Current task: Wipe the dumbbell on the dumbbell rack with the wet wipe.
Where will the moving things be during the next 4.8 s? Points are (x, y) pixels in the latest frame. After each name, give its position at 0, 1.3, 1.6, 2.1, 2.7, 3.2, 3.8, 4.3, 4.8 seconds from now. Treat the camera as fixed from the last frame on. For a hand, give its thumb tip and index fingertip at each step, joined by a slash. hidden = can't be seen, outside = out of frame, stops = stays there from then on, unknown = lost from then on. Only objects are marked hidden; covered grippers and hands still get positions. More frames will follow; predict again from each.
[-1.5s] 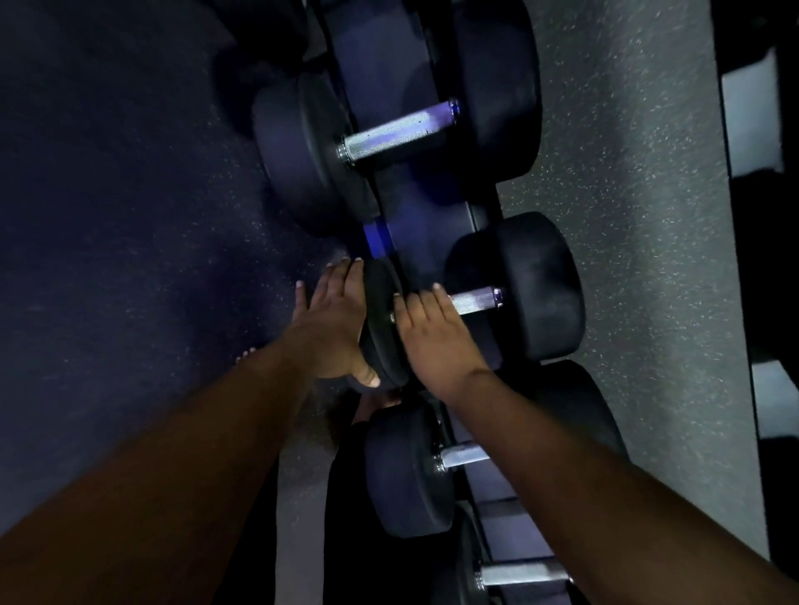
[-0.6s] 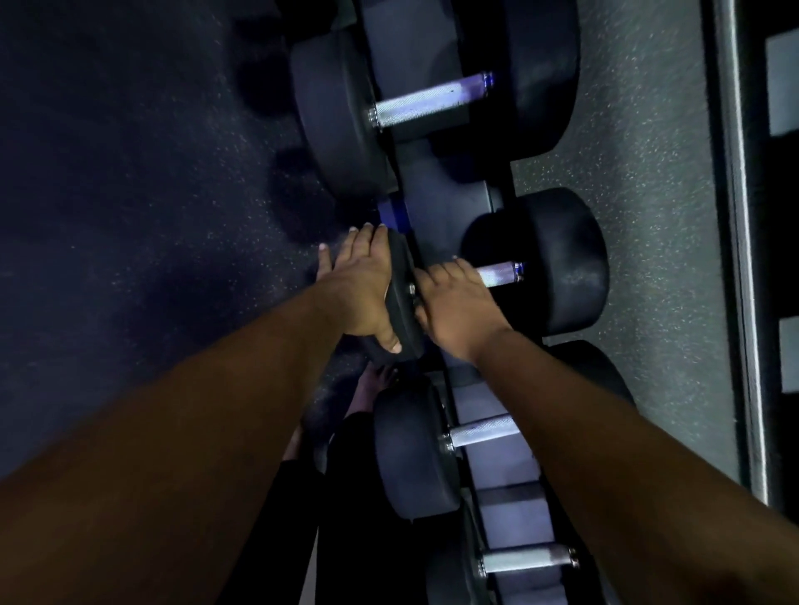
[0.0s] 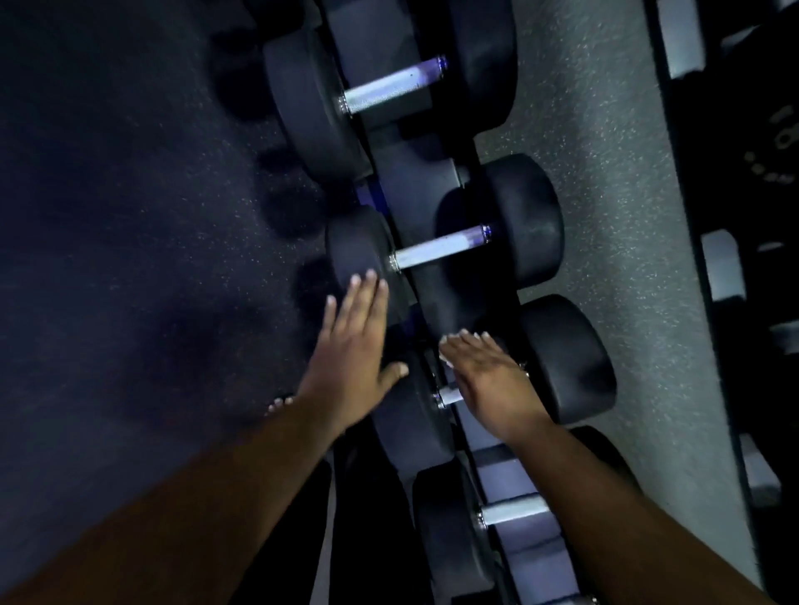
white wet wipe: (446, 351) hidden hidden hidden (479, 429) (494, 373) (475, 373) (454, 389) (505, 380)
left hand: (408, 363)/(377, 276) (439, 461)/(401, 356) stops
right hand: (462, 371)/(447, 344) (466, 404)/(477, 379) (461, 407)/(484, 370) (468, 403)/(454, 368) (492, 426)/(478, 415) (499, 355)/(501, 366) (472, 358)/(477, 366) (467, 365)/(470, 371) (468, 364)/(468, 368)

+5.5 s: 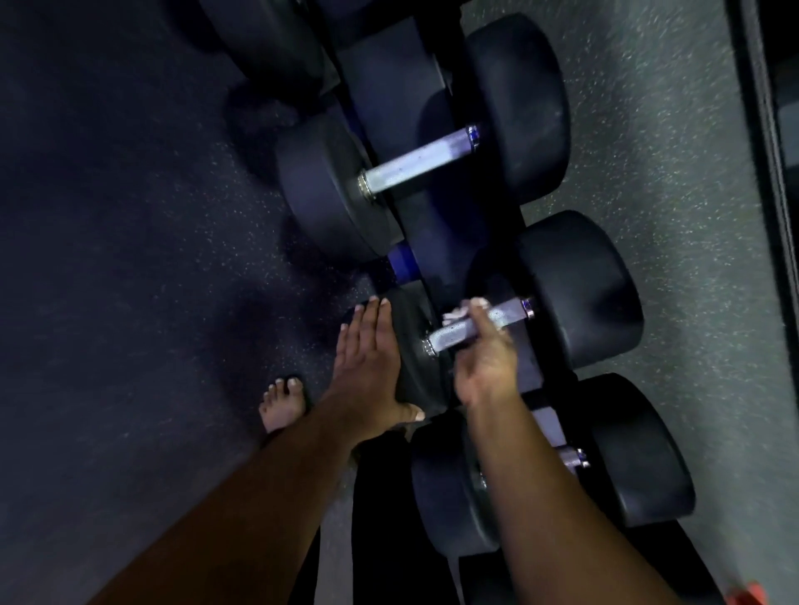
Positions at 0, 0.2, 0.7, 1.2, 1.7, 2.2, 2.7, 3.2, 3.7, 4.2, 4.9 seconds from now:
white wet wipe: (463, 311) (453, 354) (455, 325) (484, 310) (472, 308) (462, 306) (438, 342) (467, 328) (460, 360) (452, 391) (487, 323)
right hand: (461, 310)/(463, 309) (440, 351)/(432, 353) (445, 364)/(428, 330) (468, 327)/(468, 313) (476, 304)/(472, 301) (473, 337)/(458, 297) (449, 348)/(450, 323) (468, 363)/(489, 318) (440, 361)/(456, 320) (479, 394)/(446, 374) (488, 300)/(487, 301)

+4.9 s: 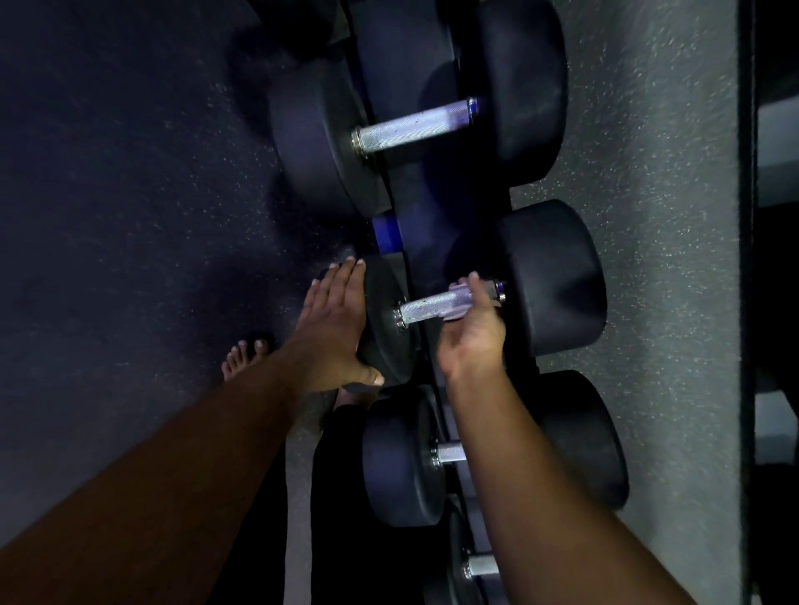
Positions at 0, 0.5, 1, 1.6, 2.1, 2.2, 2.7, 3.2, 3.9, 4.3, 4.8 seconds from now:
white wet wipe: (458, 301) (442, 315) (448, 302) (407, 300) (474, 333) (466, 307) (425, 320) (419, 328) (440, 458) (446, 482) (459, 490)
left hand: (384, 382)/(354, 256) (382, 381)/(354, 256) (382, 378)/(353, 256) (380, 379)/(356, 256) (381, 378)/(355, 255) (381, 378)/(355, 256) (380, 377)/(354, 255) (382, 378)/(355, 258) (415, 476)/(417, 442) (424, 464)/(437, 466) (441, 499)/(436, 444)
right hand: (463, 279)/(461, 279) (446, 283)/(446, 286) (463, 266)/(458, 282) (425, 305)/(405, 264) (474, 326)/(469, 312) (461, 305)/(471, 295) (424, 297)/(416, 309) (435, 348)/(423, 301) (445, 471)/(451, 448) (468, 481)/(459, 485) (460, 482)/(450, 468)

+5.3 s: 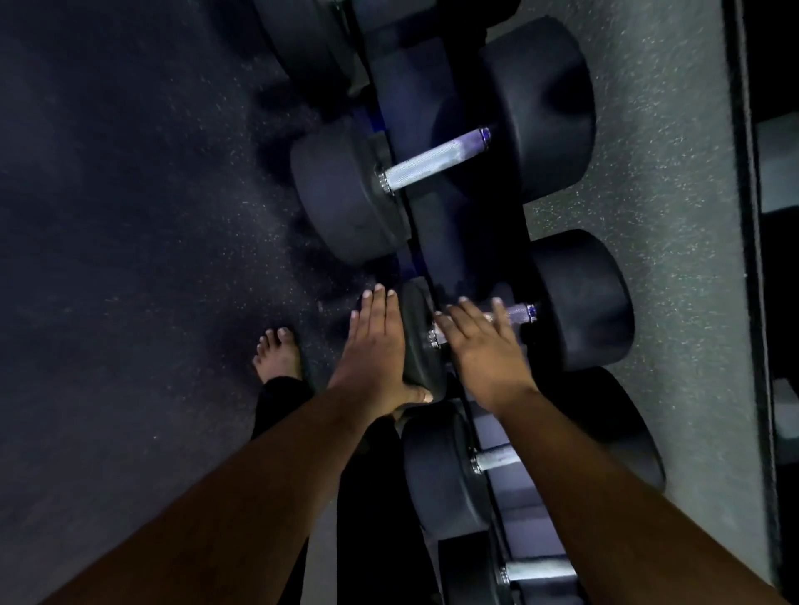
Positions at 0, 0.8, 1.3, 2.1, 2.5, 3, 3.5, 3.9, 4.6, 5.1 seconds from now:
white wet wipe: (487, 318) (467, 323) (464, 324) (468, 379) (501, 317) (495, 329) (499, 310) (482, 312) (479, 317) (477, 321)
right hand: (474, 347)/(458, 309) (479, 346)/(480, 313) (466, 329)/(480, 321) (497, 389)/(469, 366) (501, 313)/(509, 307) (501, 326)/(512, 317) (508, 291)/(510, 295) (476, 306)/(484, 307) (493, 299)/(500, 302) (480, 303)/(480, 304)

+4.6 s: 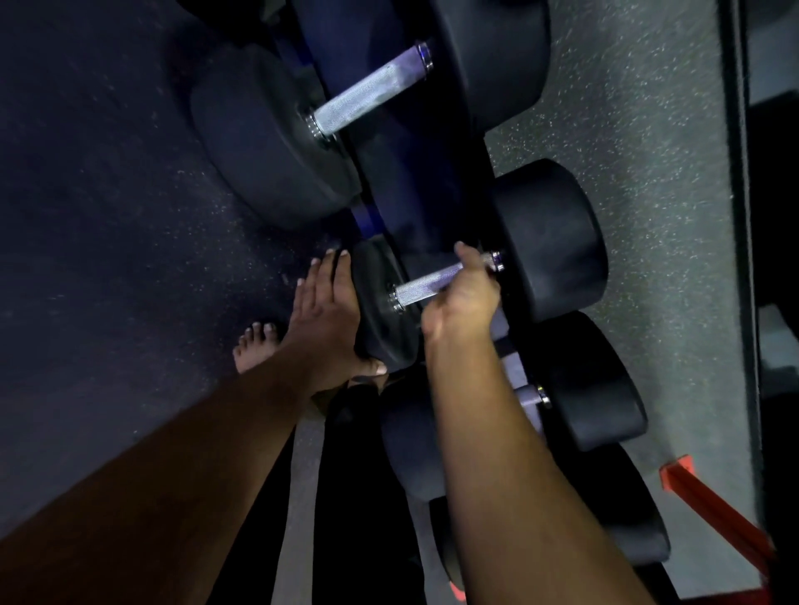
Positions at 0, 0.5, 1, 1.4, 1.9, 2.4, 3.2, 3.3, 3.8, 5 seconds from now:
white wet wipe: (441, 273) (439, 277) (396, 311) (397, 291) (412, 283) (460, 263) (426, 268) (442, 263) (434, 364) hidden
left hand: (387, 367)/(337, 249) (385, 366)/(336, 249) (386, 368)/(336, 251) (387, 369)/(336, 251) (388, 369)/(334, 249) (387, 369)/(335, 250) (385, 369)/(335, 250) (385, 370)/(335, 251) (389, 407)/(358, 340) (458, 500)/(412, 399)
right hand: (454, 251)/(462, 254) (440, 257)/(441, 258) (409, 308)/(398, 287) (424, 344)/(402, 310) (414, 276)/(411, 273) (446, 256)/(450, 257) (459, 303)/(448, 255) (463, 300)/(461, 252) (460, 395)/(441, 352) (489, 421)/(499, 385)

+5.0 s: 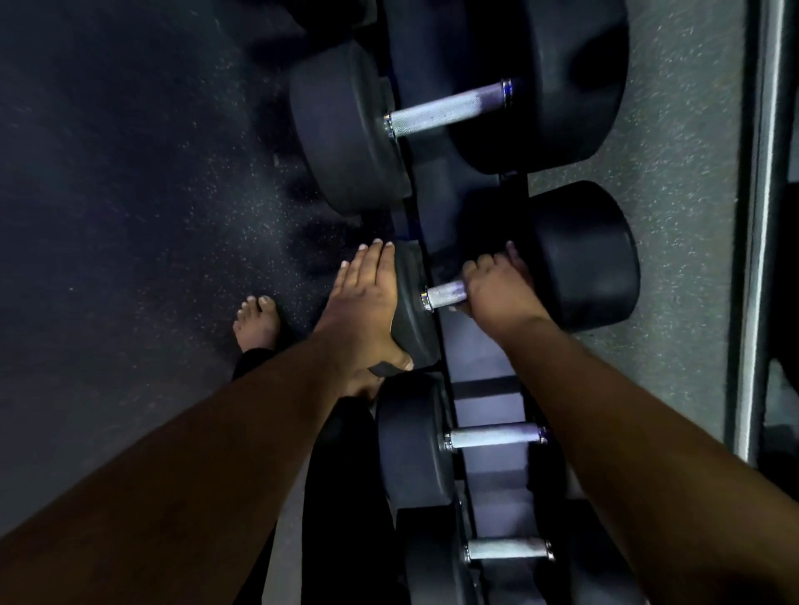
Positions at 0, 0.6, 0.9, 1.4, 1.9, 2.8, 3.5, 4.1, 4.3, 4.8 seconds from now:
white wet wipe: hidden (468, 270) (452, 278) (427, 289) (506, 281) (460, 284) (481, 296) (492, 304) (461, 300) (494, 292)
left hand: (412, 368)/(384, 241) (411, 365)/(383, 240) (408, 358)/(383, 240) (406, 355)/(383, 239) (406, 352)/(383, 240) stops
right hand: (462, 312)/(480, 275) (489, 319)/(480, 280) (453, 301)/(445, 282) (449, 330)/(428, 305) (501, 271)/(506, 258) (474, 269)/(471, 268) (468, 302)/(483, 289) (489, 293)/(500, 289) (466, 285)/(475, 283) (494, 270)/(499, 272)

